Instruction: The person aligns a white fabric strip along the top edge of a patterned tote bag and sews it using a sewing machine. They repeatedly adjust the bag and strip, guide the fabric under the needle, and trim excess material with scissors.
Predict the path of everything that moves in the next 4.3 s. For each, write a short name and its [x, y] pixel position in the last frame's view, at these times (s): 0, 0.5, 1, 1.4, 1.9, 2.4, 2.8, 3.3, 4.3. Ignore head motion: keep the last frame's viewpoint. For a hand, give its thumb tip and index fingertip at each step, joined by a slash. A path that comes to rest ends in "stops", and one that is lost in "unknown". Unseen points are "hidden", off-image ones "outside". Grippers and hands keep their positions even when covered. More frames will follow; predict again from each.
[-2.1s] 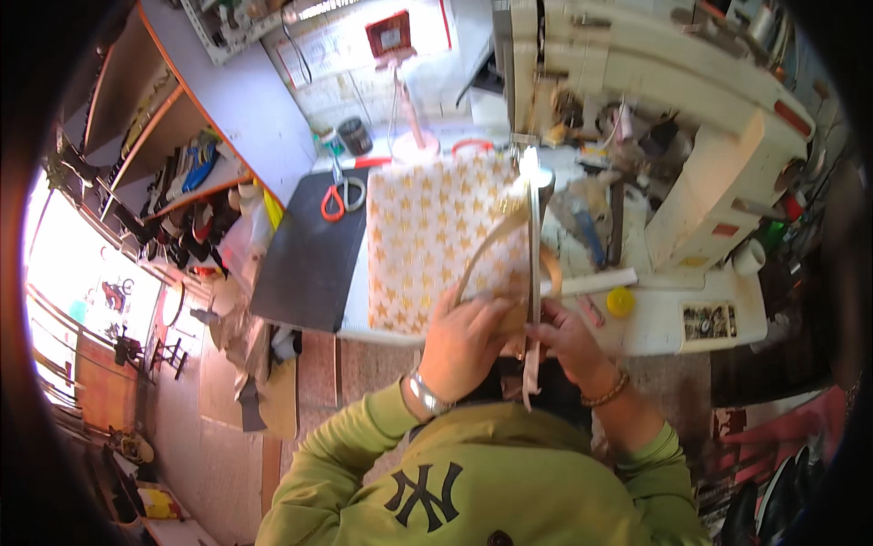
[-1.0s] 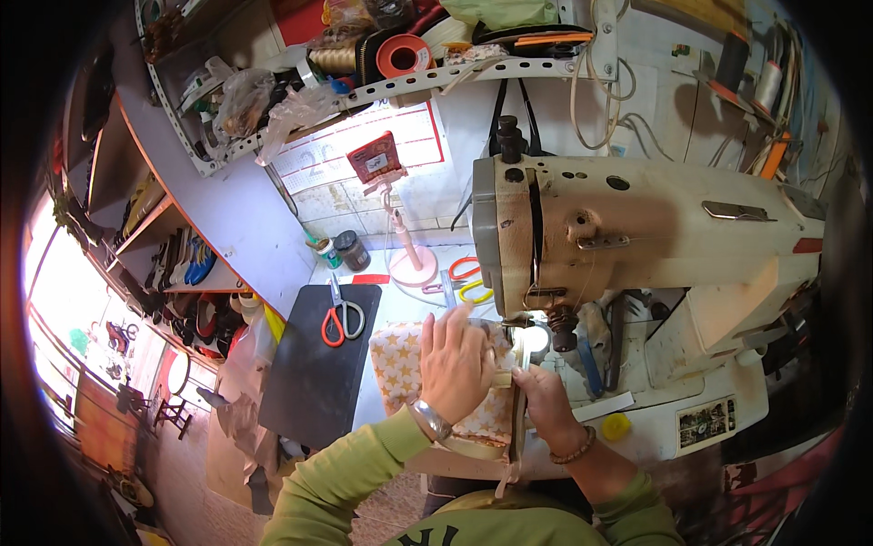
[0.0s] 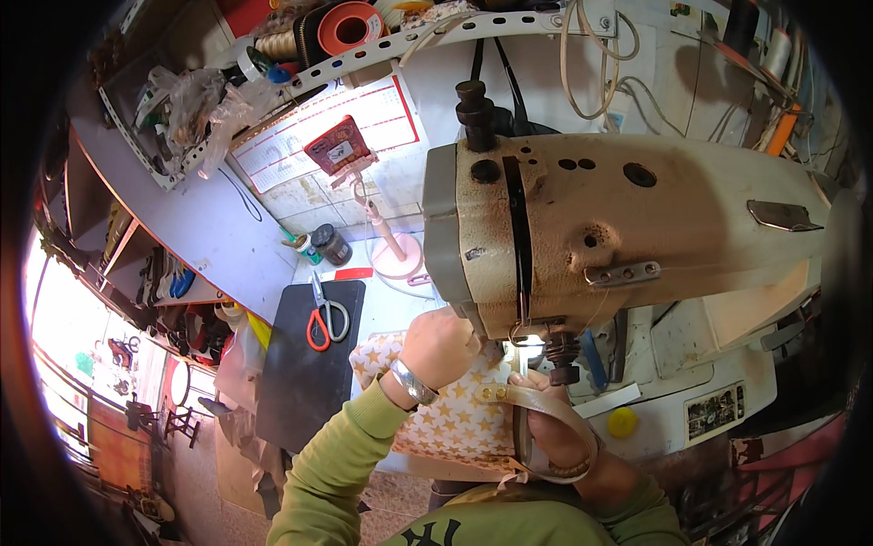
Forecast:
left hand: [477, 331]/[463, 338] [480, 329]/[470, 332] [493, 356]/[481, 324] [506, 386]/[481, 328] [502, 385]/[485, 326] [501, 402]/[483, 352] [479, 384]/[475, 371] [486, 383]/[479, 371] [489, 386]/[479, 374]
right hand: [513, 380]/[501, 391] [513, 383]/[507, 392] [499, 425]/[503, 398] [463, 423]/[450, 394] [520, 402]/[519, 391] [520, 391]/[523, 382] [515, 383]/[509, 382] [516, 389]/[514, 388] [516, 400]/[517, 395]

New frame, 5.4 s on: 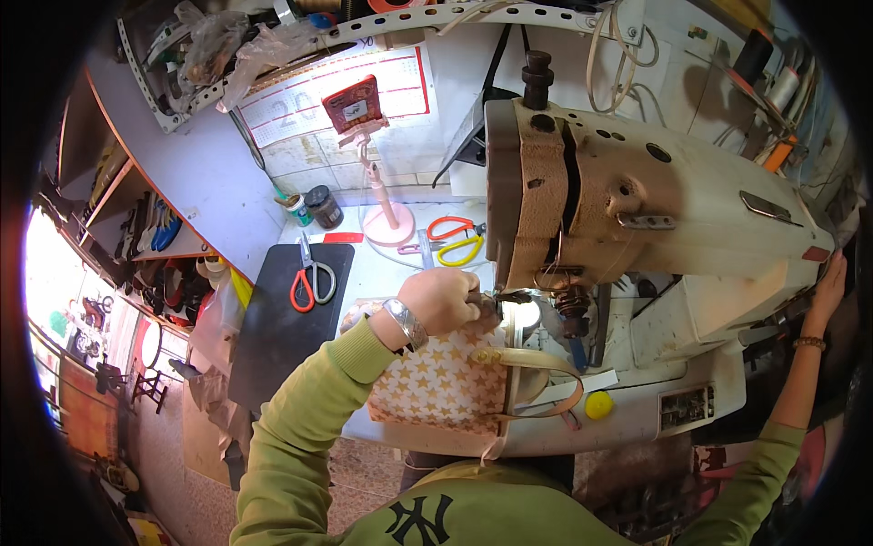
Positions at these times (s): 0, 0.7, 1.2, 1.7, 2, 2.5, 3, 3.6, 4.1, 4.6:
star-patterned tote bag with tan handles and white strip: [434, 371] [392, 376] [338, 397] [414, 414] [390, 426] [429, 432] [451, 434] [462, 435] [557, 459] [570, 446]
left hand: [473, 312]/[466, 300] [402, 319]/[383, 315] [245, 402]/[244, 378] [346, 480]/[345, 452] [255, 418]/[254, 406] [360, 399]/[367, 402] [406, 419]/[395, 391] [418, 410]/[405, 404] [517, 424]/[519, 406] [572, 406]/[595, 391]
right hand: [833, 258]/[839, 250] [835, 215]/[832, 205] [463, 423]/[470, 382] [425, 360]/[419, 341] [416, 378]/[407, 363] [445, 374]/[446, 368] [467, 375]/[467, 369] [469, 374]/[476, 365] [576, 422]/[603, 400] [639, 364]/[571, 342]

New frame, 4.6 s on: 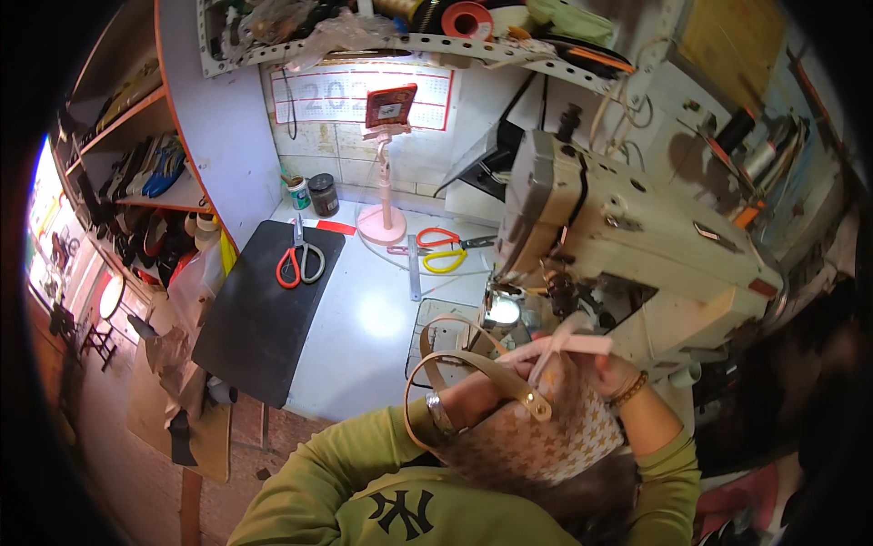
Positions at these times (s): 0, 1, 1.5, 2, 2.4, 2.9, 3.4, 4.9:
star-patterned tote bag with tan handles and white strip: [539, 430] [553, 390] [607, 440] [550, 392] [543, 388] [559, 421] [552, 416] [547, 387]
left hand: [545, 391]/[563, 383] [518, 355]/[519, 350] [580, 405]/[594, 393] [501, 349]/[505, 355] [498, 351]/[501, 352] [524, 385]/[537, 365] [508, 383]/[522, 379] [489, 333]/[495, 336]
right hand: [604, 358]/[544, 342] [534, 334]/[532, 328] [595, 372]/[611, 363] [524, 320]/[536, 327] [531, 312]/[528, 314] [548, 357]/[527, 353] [555, 344]/[534, 352] [597, 441]/[634, 398]

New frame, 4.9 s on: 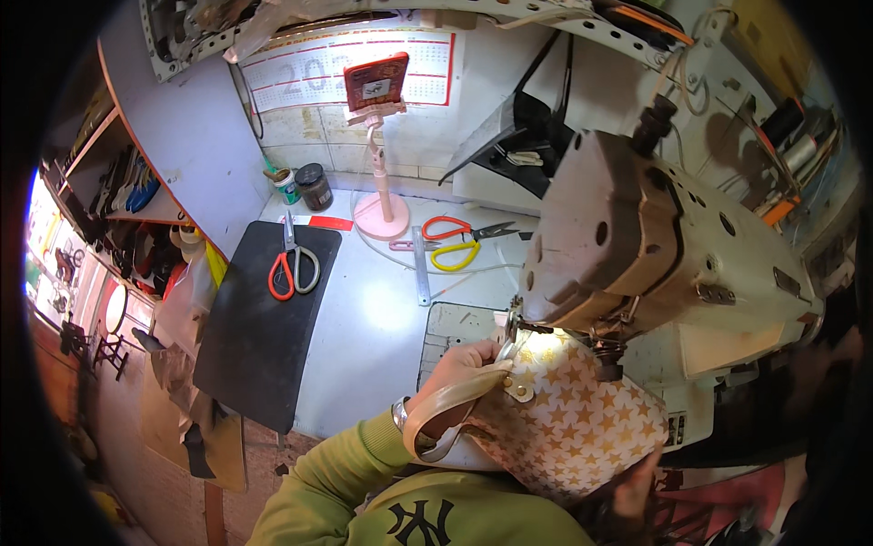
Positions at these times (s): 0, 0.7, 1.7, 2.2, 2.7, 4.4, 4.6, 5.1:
star-patterned tote bag with tan handles and white strip: [576, 416] [577, 402] [580, 395] [576, 391] [576, 393] [585, 396] stops
left hand: [512, 362]/[519, 362] [502, 355]/[499, 353] [504, 357]/[491, 376] [498, 361]/[496, 366] [490, 395]/[509, 392] [474, 348]/[492, 360] [509, 350]/[503, 369] [509, 369]/[505, 374]
right hand: [624, 471]/[664, 419] [622, 421]/[650, 375] [793, 385]/[823, 368] [579, 402]/[591, 369] [615, 434]/[648, 393] [632, 421]/[649, 385] [646, 402]/[657, 360] [645, 397]/[660, 356]

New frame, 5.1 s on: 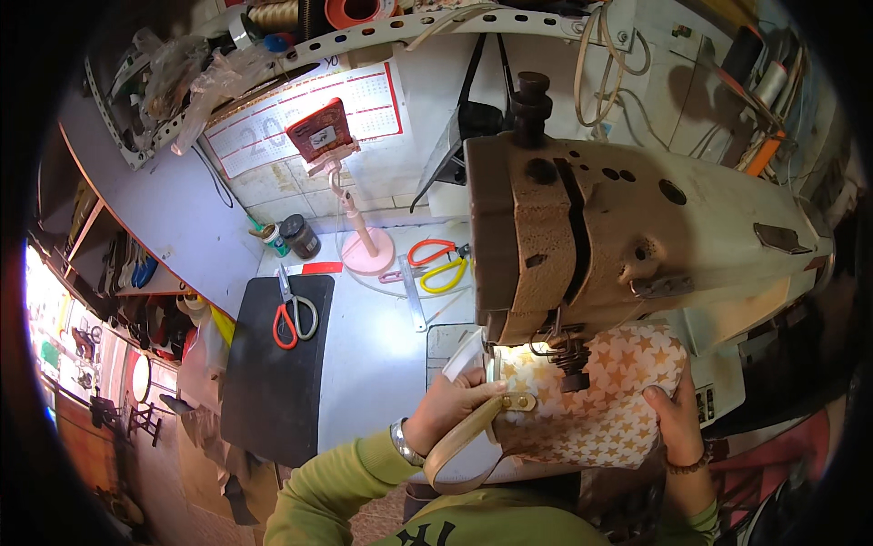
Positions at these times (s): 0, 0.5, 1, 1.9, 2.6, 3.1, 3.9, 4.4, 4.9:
left hand: [503, 382]/[502, 387] [496, 380]/[505, 383] [497, 372]/[509, 376] [492, 375]/[502, 373] [492, 378]/[502, 373] [491, 377]/[502, 373] [501, 454]/[521, 440] [510, 484]/[528, 463] [520, 452]/[537, 436]
right hand: [650, 388]/[663, 340] [650, 392]/[665, 340] [642, 383]/[662, 319] [638, 380]/[656, 316] [638, 375]/[655, 313] [639, 375]/[654, 313] [634, 422]/[646, 382] [664, 400]/[659, 370] [684, 364]/[667, 350]

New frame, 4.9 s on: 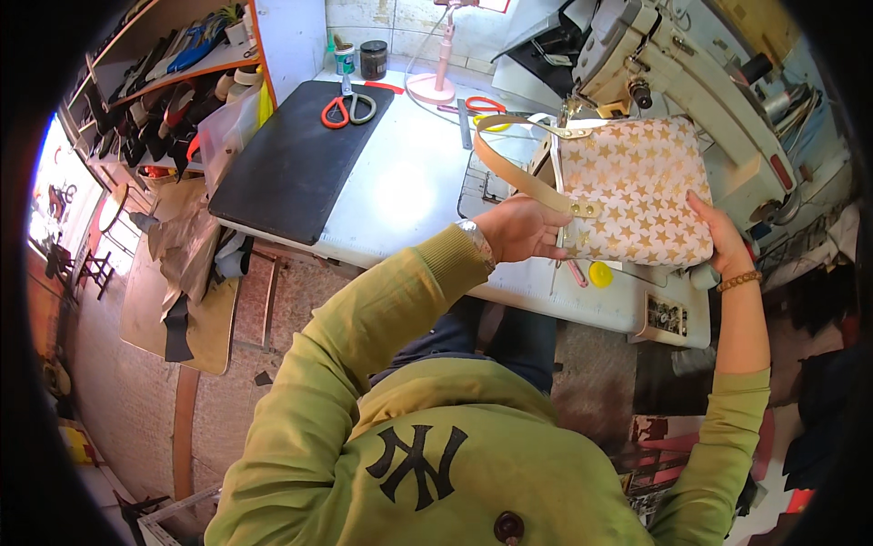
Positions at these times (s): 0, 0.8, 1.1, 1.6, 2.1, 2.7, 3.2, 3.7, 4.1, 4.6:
star-patterned tote bag with tan handles and white strip: [632, 191] [650, 187] [639, 205] [616, 223] [620, 224] [623, 223] [618, 226] [627, 264] [474, 169] [480, 210]
left hand: [569, 213]/[578, 213] [608, 178]/[607, 179] [614, 206]/[606, 207] [558, 251]/[567, 249] [548, 249]/[556, 259] [542, 260]/[559, 257] [556, 202]/[561, 204] [583, 210]/[589, 202] [440, 158]/[458, 152] [431, 190]/[444, 179]
right hand: [691, 193]/[673, 199] [696, 189]/[676, 192] [688, 220]/[669, 221] [665, 255]/[646, 254] [672, 254]/[655, 248] [669, 259]/[661, 246] [656, 285]/[654, 261] [625, 339]/[630, 315] [559, 301]/[555, 287] [517, 146]/[518, 136]

